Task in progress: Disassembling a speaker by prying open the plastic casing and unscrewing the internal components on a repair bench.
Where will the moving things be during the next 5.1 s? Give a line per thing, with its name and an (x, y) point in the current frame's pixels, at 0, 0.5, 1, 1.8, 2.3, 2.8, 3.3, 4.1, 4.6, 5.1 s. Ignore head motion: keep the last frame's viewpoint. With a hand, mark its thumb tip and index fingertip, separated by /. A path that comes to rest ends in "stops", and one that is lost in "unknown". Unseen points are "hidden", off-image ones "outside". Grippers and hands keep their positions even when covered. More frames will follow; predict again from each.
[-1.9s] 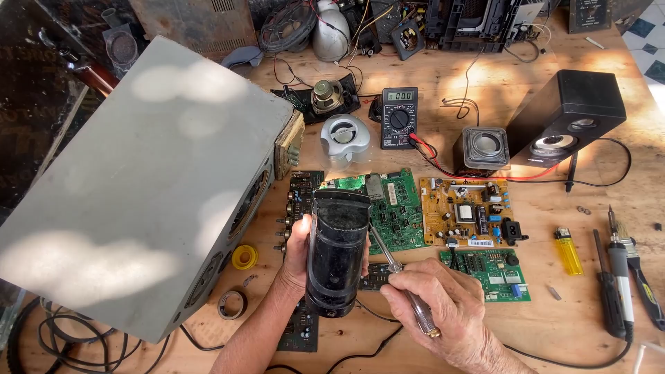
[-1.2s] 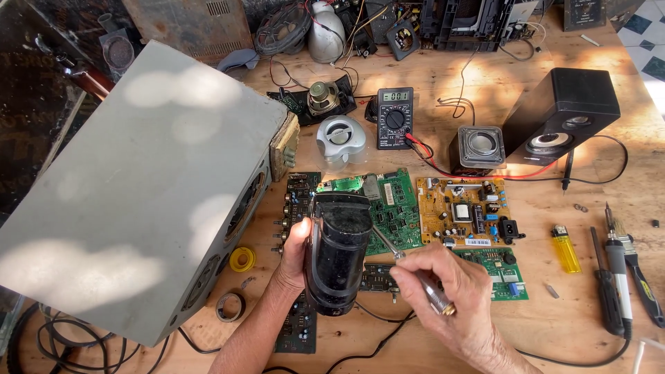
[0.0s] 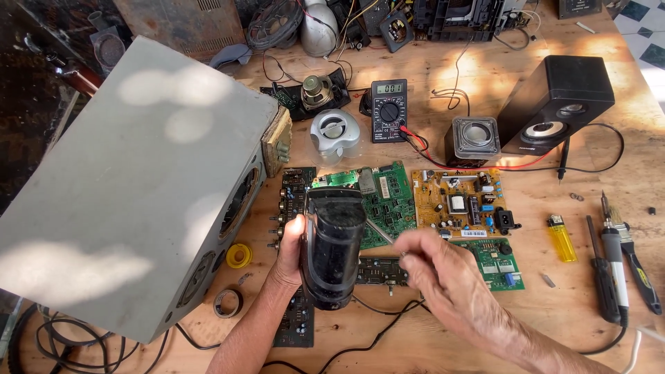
small black plastic speaker: (332, 247) (339, 232) (346, 226) (340, 232) (346, 237) (354, 234) (342, 241) (324, 205) (360, 215) (387, 225)
clear-handled tester screwdriver: (399, 248) (394, 212) (398, 203) (408, 215) (406, 217) (418, 220) (410, 219) (393, 236) (404, 216) (433, 220)
left hand: (304, 217)/(340, 221) (307, 201)/(349, 200) (312, 190)/(370, 205) (310, 194)/(372, 213) (315, 200)/(375, 215) (325, 212)/(356, 201) (312, 200)/(376, 226) (289, 196)/(339, 196) (343, 218)/(354, 210) (380, 262)/(352, 200)
right hand: (410, 262)/(400, 252) (413, 234)/(401, 206) (432, 222)/(407, 193) (425, 234)/(412, 205) (453, 241)/(417, 208) (427, 234)/(423, 234) (464, 229)/(423, 208) (397, 251)/(390, 227) (375, 265)/(392, 214) (416, 265)/(421, 221)

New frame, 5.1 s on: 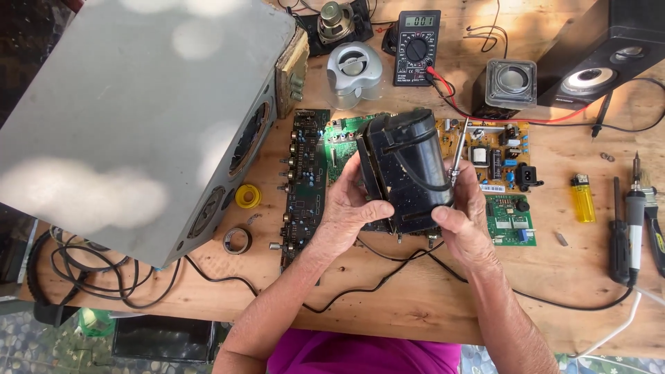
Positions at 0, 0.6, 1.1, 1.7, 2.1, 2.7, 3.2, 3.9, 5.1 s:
small black plastic speaker: (405, 171) (416, 181) (413, 183) (412, 192) (395, 176) (366, 145) (382, 123) (360, 115) (363, 127)
clear-handled tester screwdriver: (455, 168) hidden hidden hidden (489, 157) (469, 234) (498, 201) (531, 188) (492, 193)
left hand: (396, 208)/(371, 143) (412, 214)/(385, 156) (412, 216)/(384, 155) (401, 199)/(372, 140) (379, 187)/(342, 143) (350, 162)/(308, 126) (364, 134)/(325, 100) (338, 144)/(289, 89) (345, 138)/(367, 104)
right hand: (433, 213)/(441, 170) (432, 208)/(435, 166) (438, 209)/(434, 168) (439, 210)/(430, 170) (494, 171)/(474, 154) (472, 265)/(470, 227) (487, 210)/(495, 191) (539, 190)/(520, 180) (462, 173)/(448, 171)

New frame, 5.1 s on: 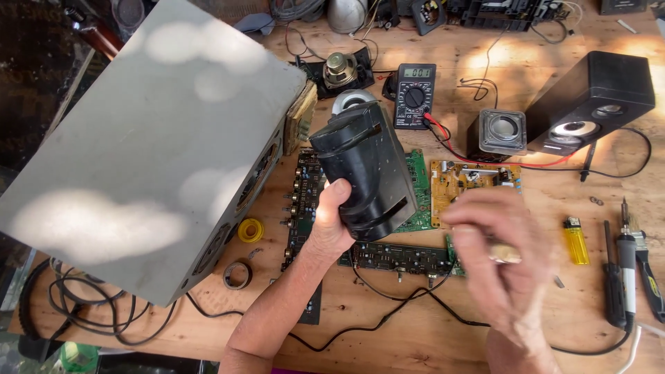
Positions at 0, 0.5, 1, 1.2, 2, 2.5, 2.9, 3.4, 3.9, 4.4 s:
small black plastic speaker: (365, 171) (377, 200) (372, 185) (375, 183) (370, 181) (365, 180) (365, 181) (367, 180) (361, 176) (368, 177)
clear-handled tester screwdriver: (486, 243) (530, 227) (483, 212) (475, 205) (453, 202) (449, 203) (447, 200) (444, 197) (430, 195) (435, 193)
left hand: (348, 183)/(368, 150) (383, 230)/(381, 187) (381, 213)/(370, 171) (388, 211)/(372, 163) (392, 206)/(364, 148) (389, 203)/(359, 151) (387, 204)/(356, 148) (390, 203)/(356, 144) (388, 198)/(345, 138) (394, 199)/(354, 139)
right hand: (459, 223)/(446, 220) (562, 222)/(530, 219) (471, 223)/(484, 215) (465, 217)/(479, 210) (445, 215)/(448, 205) (442, 218)/(443, 211) (440, 214)/(442, 207) (436, 209)/(441, 200) (430, 198)/(435, 180) (439, 199)/(434, 182)

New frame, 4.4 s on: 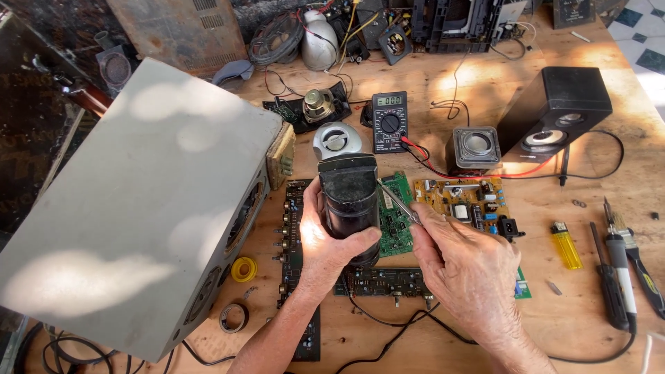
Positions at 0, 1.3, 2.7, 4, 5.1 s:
small black plastic speaker: (350, 209) (353, 213) (357, 215) (358, 216) (366, 237)
clear-handled tester screwdriver: (416, 218) (426, 223) (429, 217) (426, 217) (413, 216)
left hand: (377, 228)/(333, 173) (374, 234)/(342, 180) (381, 234)/(345, 177) (382, 232)/(350, 182) (385, 248)/(356, 203)
right hand: (420, 223)/(413, 207) (433, 221)/(423, 203) (428, 209)/(433, 211) (441, 234)/(422, 229) (409, 217)/(429, 202)

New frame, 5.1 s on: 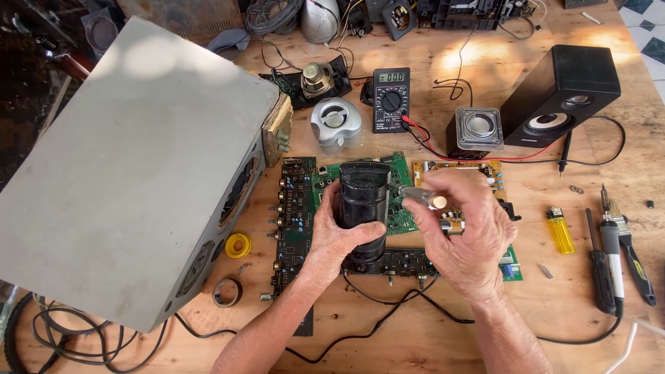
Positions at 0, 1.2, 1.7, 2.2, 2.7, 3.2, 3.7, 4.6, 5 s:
small black plastic speaker: (364, 216) (353, 232) (355, 232) (354, 233) (355, 233) (354, 234) (352, 234) (339, 263) (338, 266)
clear-handled tester screwdriver: (414, 194) (401, 207) (400, 206) (398, 202) (405, 205) (403, 203) (397, 205) (395, 248) (392, 248)
left hand: (382, 227)/(355, 181) (375, 243)/(346, 198) (376, 243)/(347, 199) (374, 240)/(348, 200) (375, 242)/(350, 203) (373, 243)/(348, 204) (369, 242)/(347, 205) (351, 272)/(337, 232) (358, 280)/(336, 235)
right hand: (409, 195)/(431, 180) (391, 206)/(392, 198) (391, 203)/(391, 196) (389, 200)/(394, 192) (394, 199)/(399, 195) (392, 199)/(398, 194) (388, 202)/(392, 195) (377, 247)/(397, 238) (382, 248)/(392, 238)

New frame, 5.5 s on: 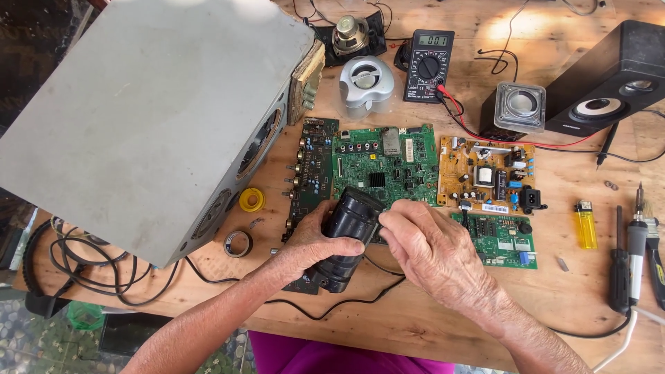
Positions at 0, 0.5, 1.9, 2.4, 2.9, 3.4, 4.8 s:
small black plastic speaker: (346, 238) (344, 240) (339, 241) (336, 241) (324, 240) stops
clear-handled tester screwdriver: (386, 212) (384, 221) (377, 222) (378, 230) (376, 238) (389, 243) (398, 247)
left hand: (366, 249)/(351, 209) (363, 254)/(350, 211) (351, 251)/(346, 213) (348, 252)/(344, 214) (339, 250)/(335, 212) (337, 254)/(334, 215) (337, 257)/(331, 214)
right hand: (385, 228)/(381, 218) (384, 232)/(389, 217) (385, 232)/(383, 227) (386, 239)/(386, 227) (380, 245)/(378, 231) (387, 247)/(388, 233) (391, 251)/(402, 244)

